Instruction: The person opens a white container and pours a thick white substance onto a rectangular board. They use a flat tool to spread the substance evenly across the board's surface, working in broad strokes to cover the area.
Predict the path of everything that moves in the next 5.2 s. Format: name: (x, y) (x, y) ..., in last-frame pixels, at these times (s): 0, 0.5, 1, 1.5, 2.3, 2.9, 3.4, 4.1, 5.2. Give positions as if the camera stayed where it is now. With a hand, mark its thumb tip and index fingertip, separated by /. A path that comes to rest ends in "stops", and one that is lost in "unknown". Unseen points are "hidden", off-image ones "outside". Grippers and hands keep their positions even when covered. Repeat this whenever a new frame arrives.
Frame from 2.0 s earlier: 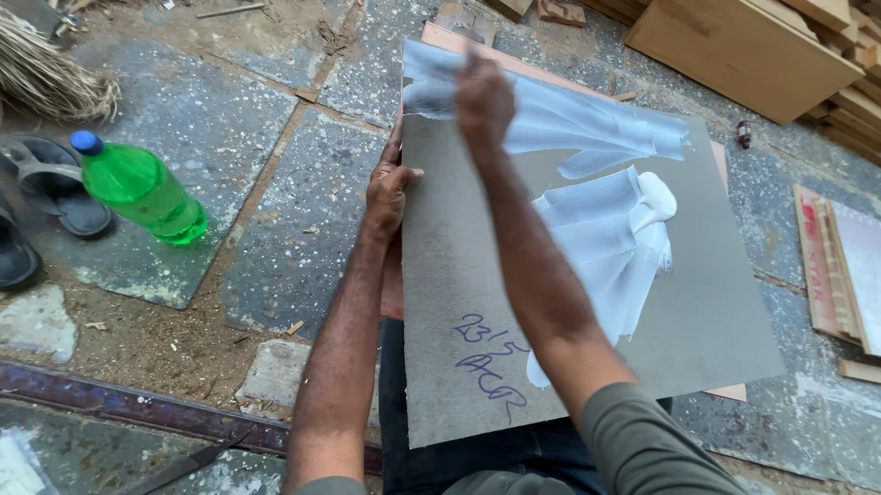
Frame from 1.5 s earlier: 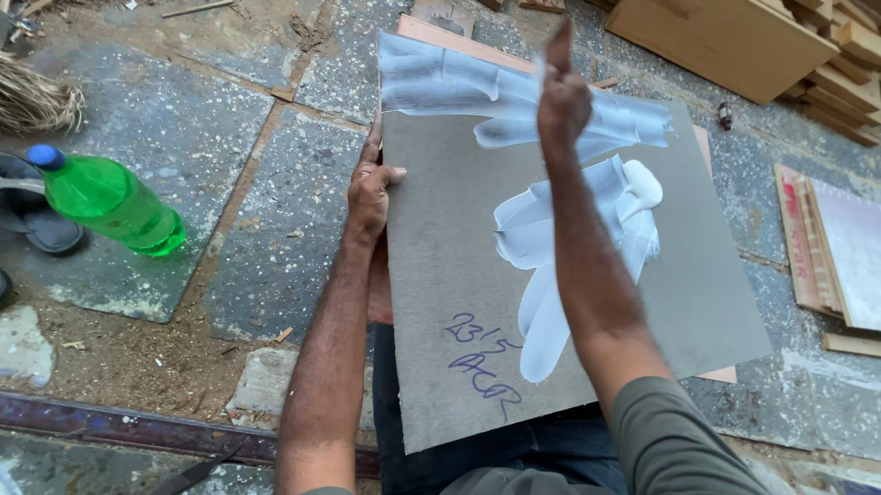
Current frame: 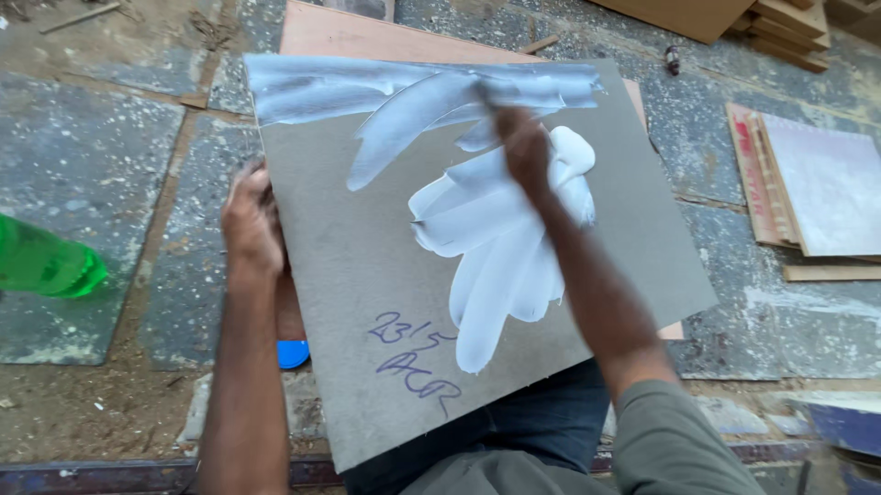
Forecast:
gray rectangular laminate sheet: (475, 213) (463, 201) (449, 218) (403, 249) (344, 248) (352, 244) (359, 241) (369, 234) (350, 248)
flat brown glue spreader: (490, 96) (409, 299) (447, 274) (318, 73) (350, 72) (375, 117) (418, 168) (389, 126) (329, 196)
left hand: (262, 177)/(272, 155) (268, 223)/(257, 191) (255, 461)/(280, 432) (265, 461)/(255, 425) (252, 442)/(237, 420) (235, 455)/(225, 425) (236, 454)/(229, 423) (241, 446)/(238, 412) (258, 442)/(258, 407)
right hand: (516, 115)/(498, 110) (447, 292)/(425, 287) (457, 280)/(444, 269) (330, 93)/(344, 104) (365, 83)/(364, 71) (393, 126)/(386, 116) (429, 173)/(419, 171) (408, 135)/(410, 127) (340, 196)/(318, 194)

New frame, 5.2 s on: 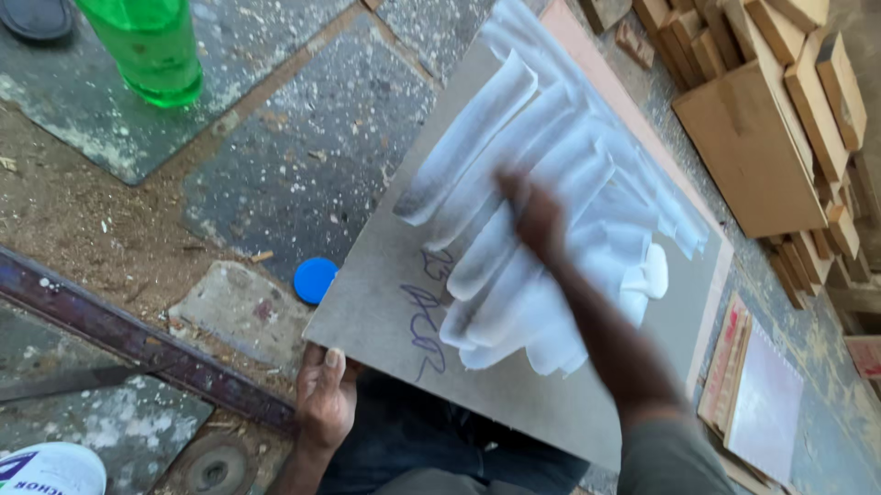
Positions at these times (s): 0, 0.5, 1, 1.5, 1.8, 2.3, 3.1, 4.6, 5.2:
gray rectangular laminate sheet: (537, 247) (526, 249) (525, 255) (522, 264) (525, 280) (527, 272) (569, 285) (517, 284) (530, 282)
flat brown glue spreader: (509, 184) (482, 215) (485, 134) (487, 100) (511, 89) (533, 153) (458, 429) (474, 106) (398, 265)
left hand: (334, 351)/(343, 316) (332, 355)/(342, 319) (338, 356)/(344, 320) (333, 357)/(340, 319) (340, 365)/(348, 327) (331, 360)/(342, 320) (336, 351)/(342, 304) (286, 356)/(342, 304) (265, 373)/(359, 317)
right hand: (517, 191)/(504, 175) (490, 210)/(471, 210) (487, 131)/(476, 125) (490, 95)/(475, 87) (526, 104)/(528, 96) (542, 166)/(543, 156) (489, 436)/(466, 406) (479, 113)/(486, 110) (407, 275)/(389, 255)

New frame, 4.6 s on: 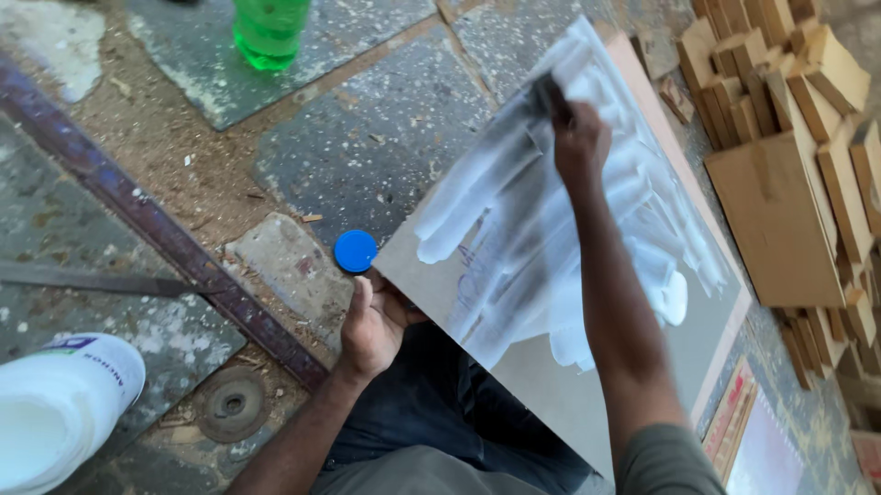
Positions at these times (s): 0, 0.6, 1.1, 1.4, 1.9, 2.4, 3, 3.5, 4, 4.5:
gray rectangular laminate sheet: (571, 258) (584, 259) (582, 260) (589, 242) (579, 250) (593, 250) (596, 257) (615, 260) (625, 255) (620, 247)
flat brown glue spreader: (553, 99) (470, 216) (544, 104) (395, 333) (484, 231) (380, 308) (455, 308) (450, 359) (456, 380) (474, 388)
left hand: (354, 278)/(405, 248) (333, 290)/(418, 263) (334, 288)/(420, 261) (328, 284)/(407, 258) (324, 283)/(413, 257) (329, 275)/(399, 243) (364, 264)/(421, 244) (380, 255)/(428, 236) (384, 249)/(431, 231) (393, 265)/(427, 239)
right hand: (557, 105)/(564, 104) (475, 228)/(466, 205) (546, 115)/(547, 100) (431, 354)/(410, 325) (500, 236)/(490, 218) (414, 329)/(400, 295) (484, 326)/(474, 302) (488, 377)/(468, 349) (501, 386)/(495, 373) (515, 389)/(501, 367)

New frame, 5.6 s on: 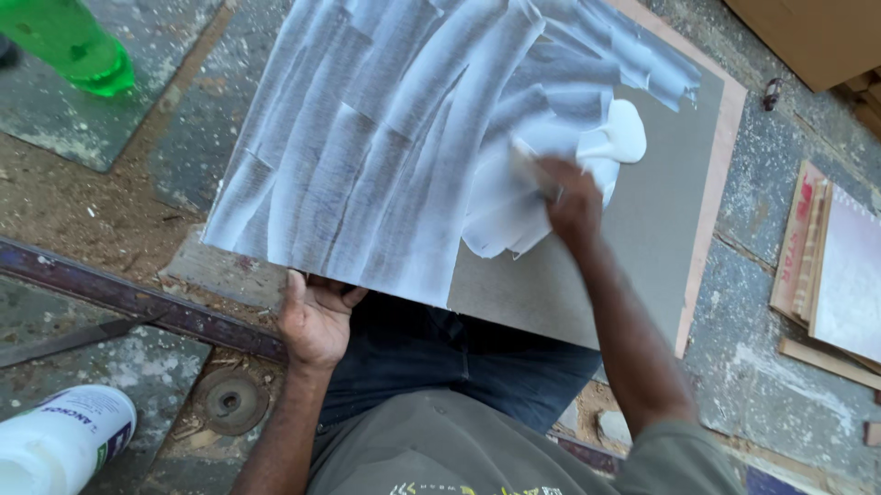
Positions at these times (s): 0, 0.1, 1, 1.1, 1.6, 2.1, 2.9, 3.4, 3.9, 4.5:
gray rectangular laminate sheet: (475, 144) (481, 145) (517, 167) (536, 161) (583, 170) (605, 167) (583, 156) (548, 144) (448, 134) (447, 129)
flat brown glue spreader: (534, 168) (508, 261) (656, 322) (650, 338) (641, 335) (745, 381) (789, 372) (769, 266) (733, 211) hidden
left hand: (289, 271)/(319, 238) (299, 273)/(319, 237) (491, 321)/(496, 319) (492, 311)/(492, 304) (561, 351)/(539, 323) (449, 220)/(438, 206) (470, 310)/(468, 299) (433, 331)/(429, 302) (280, 317)/(298, 290) (273, 331)/(265, 298)
right hand: (543, 185)/(536, 169) (536, 255)/(519, 234) (644, 336)/(651, 324) (639, 352)/(643, 340) (635, 355)/(635, 351) (729, 393)/(743, 376) (770, 381)/(782, 371) (757, 279)/(744, 278) (729, 225)/(728, 228) (618, 327)/(620, 311)

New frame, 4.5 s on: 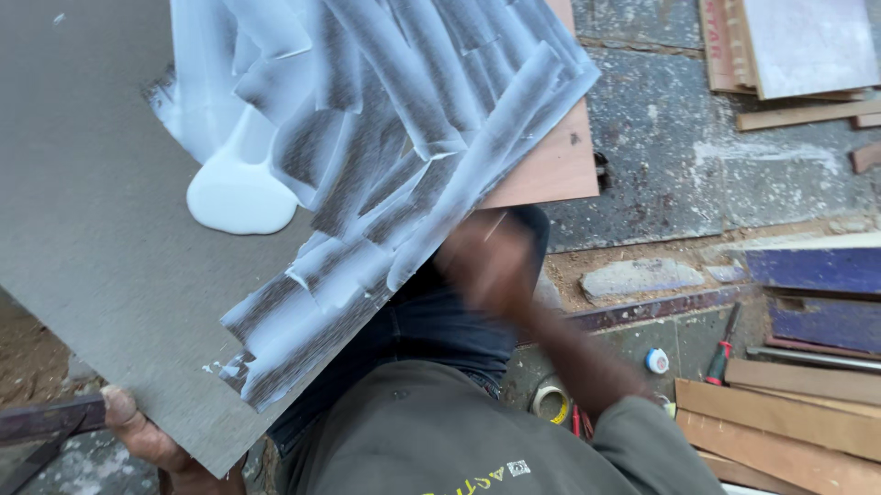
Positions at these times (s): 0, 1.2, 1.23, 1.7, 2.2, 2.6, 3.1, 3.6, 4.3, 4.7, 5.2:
gray rectangular laminate sheet: (220, 103) (211, 111) (212, 108) (239, 112) (233, 116) (244, 121) (257, 135) (270, 155) (278, 167) (285, 165) (281, 139)
flat brown glue spreader: hidden (389, 310) (391, 302) (420, 200) (447, 104) (284, 373) (331, 370) (370, 398) (370, 336) (318, 426) (424, 278)
left hand: (126, 406)/(133, 369) (135, 395)/(172, 341) (141, 391)/(175, 344) (200, 357)/(239, 313) (181, 345)/(228, 304) (204, 349)/(229, 306) (232, 324)/(256, 278) (215, 322)/(268, 283) (224, 330)/(282, 283) (241, 319)/(285, 280) (248, 328)/(296, 290)
right hand: (475, 226)/(470, 210) (420, 298)/(415, 279) (437, 257)/(435, 240) (386, 259)/(384, 233) (450, 121)/(459, 125) (320, 392)/(290, 347) (365, 376)/(353, 368) (388, 395)/(366, 377) (380, 341)/(363, 326) (363, 416)/(318, 395) (446, 292)/(444, 294)

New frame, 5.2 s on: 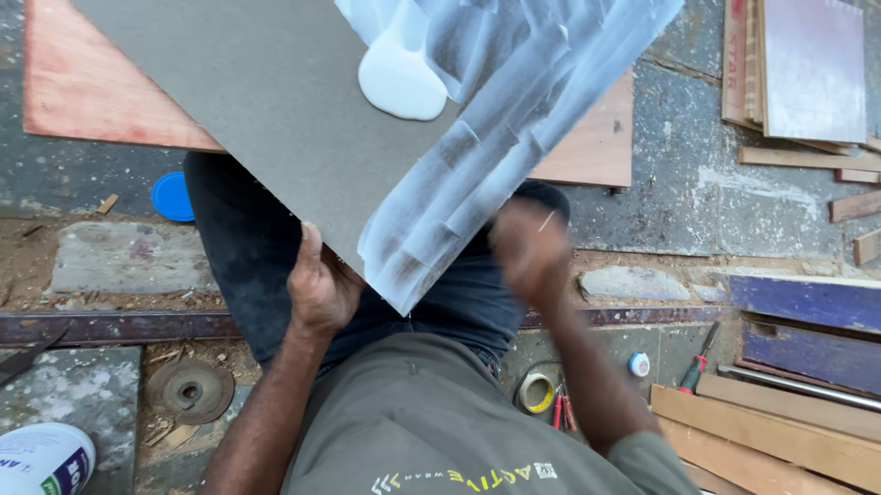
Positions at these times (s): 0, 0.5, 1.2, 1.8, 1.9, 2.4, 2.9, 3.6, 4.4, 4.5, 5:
gray rectangular laminate sheet: (374, 34) (426, 27) outside outside outside outside outside outside outside outside outside
flat brown glue spreader: (497, 203) (601, 97) outside (308, 24) (316, 23) outside outside outside outside outside outside
left hand: (304, 226)/(348, 201) (329, 192)/(336, 182) (333, 180)/(279, 123) (291, 137)/(290, 108) (292, 140)/(285, 106) (283, 141)/(288, 105) (273, 142)/(285, 112) (272, 146)/(278, 115) (275, 140)/(272, 103) (279, 141)/(279, 104) (269, 141)/(274, 107)
right hand: (506, 226)/(502, 228) (595, 120)/(586, 128) outside (354, 46)/(344, 35) (359, 39)/(340, 19) outside outside outside outside outside outside

